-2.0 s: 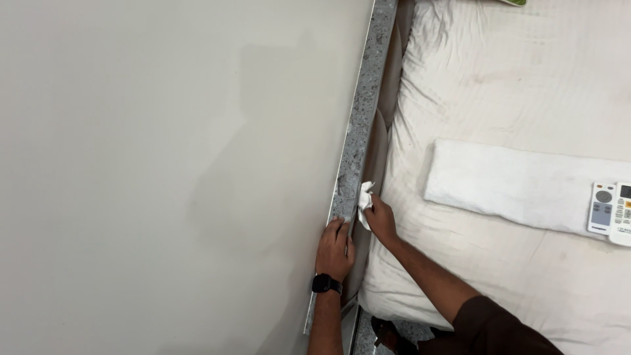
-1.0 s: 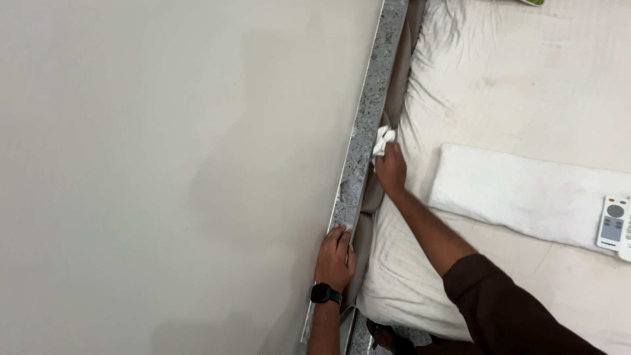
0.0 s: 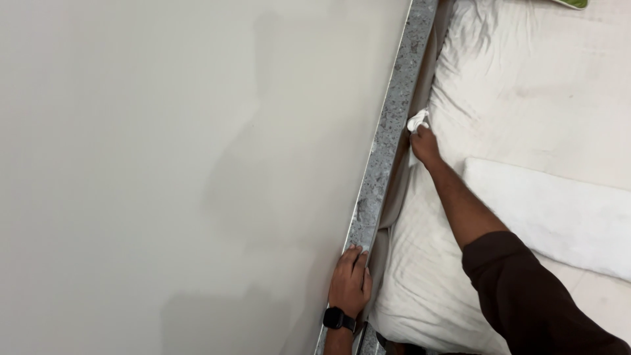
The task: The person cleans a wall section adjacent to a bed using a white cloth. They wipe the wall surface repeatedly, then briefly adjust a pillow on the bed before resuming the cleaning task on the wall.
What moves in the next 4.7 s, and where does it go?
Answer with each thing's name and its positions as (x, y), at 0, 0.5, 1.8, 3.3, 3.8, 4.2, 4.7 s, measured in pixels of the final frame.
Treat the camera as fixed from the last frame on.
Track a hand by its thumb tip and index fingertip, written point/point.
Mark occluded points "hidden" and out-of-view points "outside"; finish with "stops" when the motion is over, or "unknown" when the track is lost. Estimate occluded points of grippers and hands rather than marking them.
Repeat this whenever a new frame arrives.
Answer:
crumpled white cloth: (418, 121) (422, 128) (376, 242) (358, 323) (368, 321) (368, 327) (369, 317)
left hand: (365, 269)/(365, 253) (363, 271)/(362, 253) (353, 273)/(353, 257) (363, 304)/(356, 274) (371, 310)/(360, 276) (374, 314)/(361, 277) (371, 317)/(358, 274)
right hand: (414, 134)/(414, 132) (419, 140)/(418, 136) (368, 253)/(366, 245) (353, 300)/(360, 298) (354, 308)/(361, 303) (354, 313)/(360, 307) (361, 296)/(363, 289)

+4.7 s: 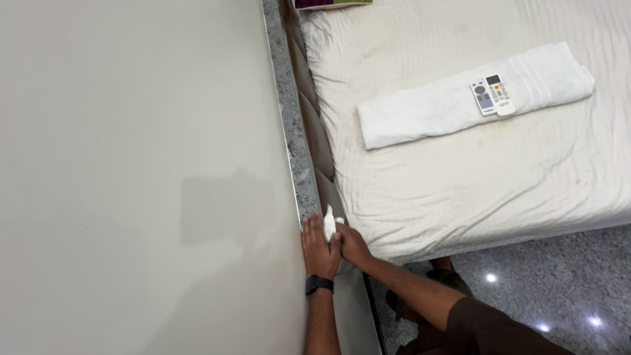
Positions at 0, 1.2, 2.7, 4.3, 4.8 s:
crumpled white cloth: (331, 224) (309, 182) (392, 202) stops
right hand: (332, 235)/(332, 231) (317, 197)/(307, 192) (434, 147)/(425, 123) (595, 209)/(583, 192) (612, 205)/(591, 190)

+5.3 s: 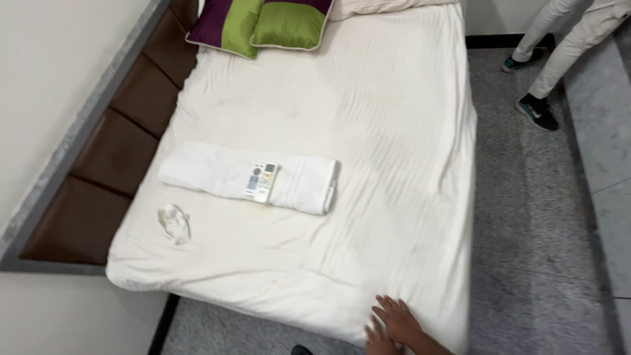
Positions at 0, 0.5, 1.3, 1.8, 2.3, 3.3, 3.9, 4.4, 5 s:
purple and green cushion: (292, 14) (292, 14) (292, 14) (292, 14) (292, 14) outside outside outside outside
left hand: outside/(380, 324) (407, 314)/(381, 287) (471, 171)/(440, 164) (474, 100)/(447, 98) (436, 43)/(415, 45) (386, 20)/(378, 36) (376, 9)/(364, 29) (368, 22)/(363, 44) (380, 35)/(373, 45)
right hand: (387, 320)/(374, 307) (417, 300)/(404, 273) (480, 161)/(468, 142) (487, 78)/(478, 62) (434, 17)/(428, 5) outside outside outside outside

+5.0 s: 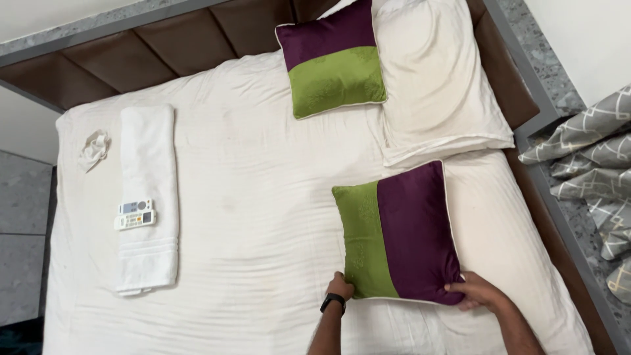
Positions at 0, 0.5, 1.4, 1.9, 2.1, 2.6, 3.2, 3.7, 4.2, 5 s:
purple and green cushion: (399, 237) (404, 239) (391, 238) (394, 222) (387, 223) (389, 223) (402, 223) stops
purple and green cushion: (333, 59) (333, 59) (366, 98) (360, 103) stops
left hand: (350, 285)/(342, 275) (411, 250)/(386, 211) (400, 251)/(382, 221) (367, 249)/(345, 235) (360, 273)/(338, 269) (373, 289)/(355, 275) (297, 336)/(281, 320) outside/(216, 352) outside outside
right hand: (445, 280)/(448, 269) (396, 129)/(407, 118) (406, 108)/(409, 110) (415, 155)/(424, 152) (418, 210)/(434, 201) (431, 236)/(435, 224) (376, 275)/(391, 259) outside/(281, 336) outside/(229, 340) outside

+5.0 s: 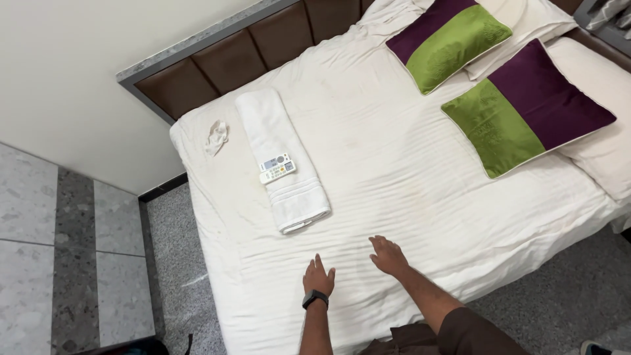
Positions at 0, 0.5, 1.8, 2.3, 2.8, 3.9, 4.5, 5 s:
left hand: (334, 269)/(316, 254) (321, 287)/(304, 271) (212, 312)/(206, 284) (170, 266)/(173, 240) (135, 219)/(138, 196) (164, 138)/(177, 125) (181, 121)/(194, 117) (181, 106)/(176, 112)
right hand: (370, 255)/(370, 237) (345, 268)/(346, 249) (233, 320)/(249, 294) (217, 292)/(243, 284) (212, 280)/(238, 275) (195, 204)/(216, 210) (169, 142)/(188, 148) (193, 135)/(198, 137)

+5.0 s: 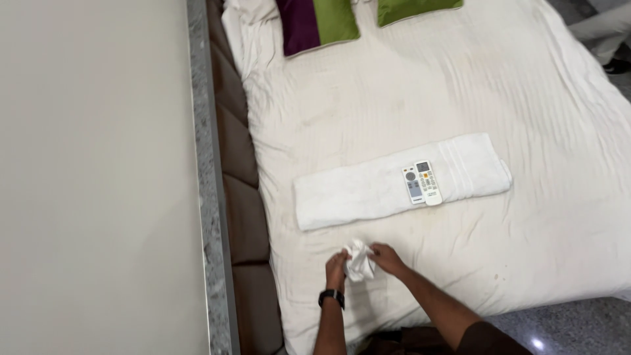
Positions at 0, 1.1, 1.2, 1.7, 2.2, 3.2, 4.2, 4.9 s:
crumpled white cloth: (359, 260) (275, 238) (262, 238) (258, 226) (251, 180) (253, 209) (251, 178) (266, 176)
left hand: (345, 248)/(350, 258) (271, 254)/(255, 237) (270, 249)/(256, 235) (275, 245)/(259, 232) (272, 240)/(257, 225) (273, 237)/(258, 222) stops
right hand: (367, 256)/(366, 253) (284, 241)/(282, 233) (273, 246)/(267, 239) (272, 229)/(264, 222) (258, 183)/(256, 183) (258, 210)/(248, 205) (255, 179)/(246, 178) (267, 182)/(262, 174)

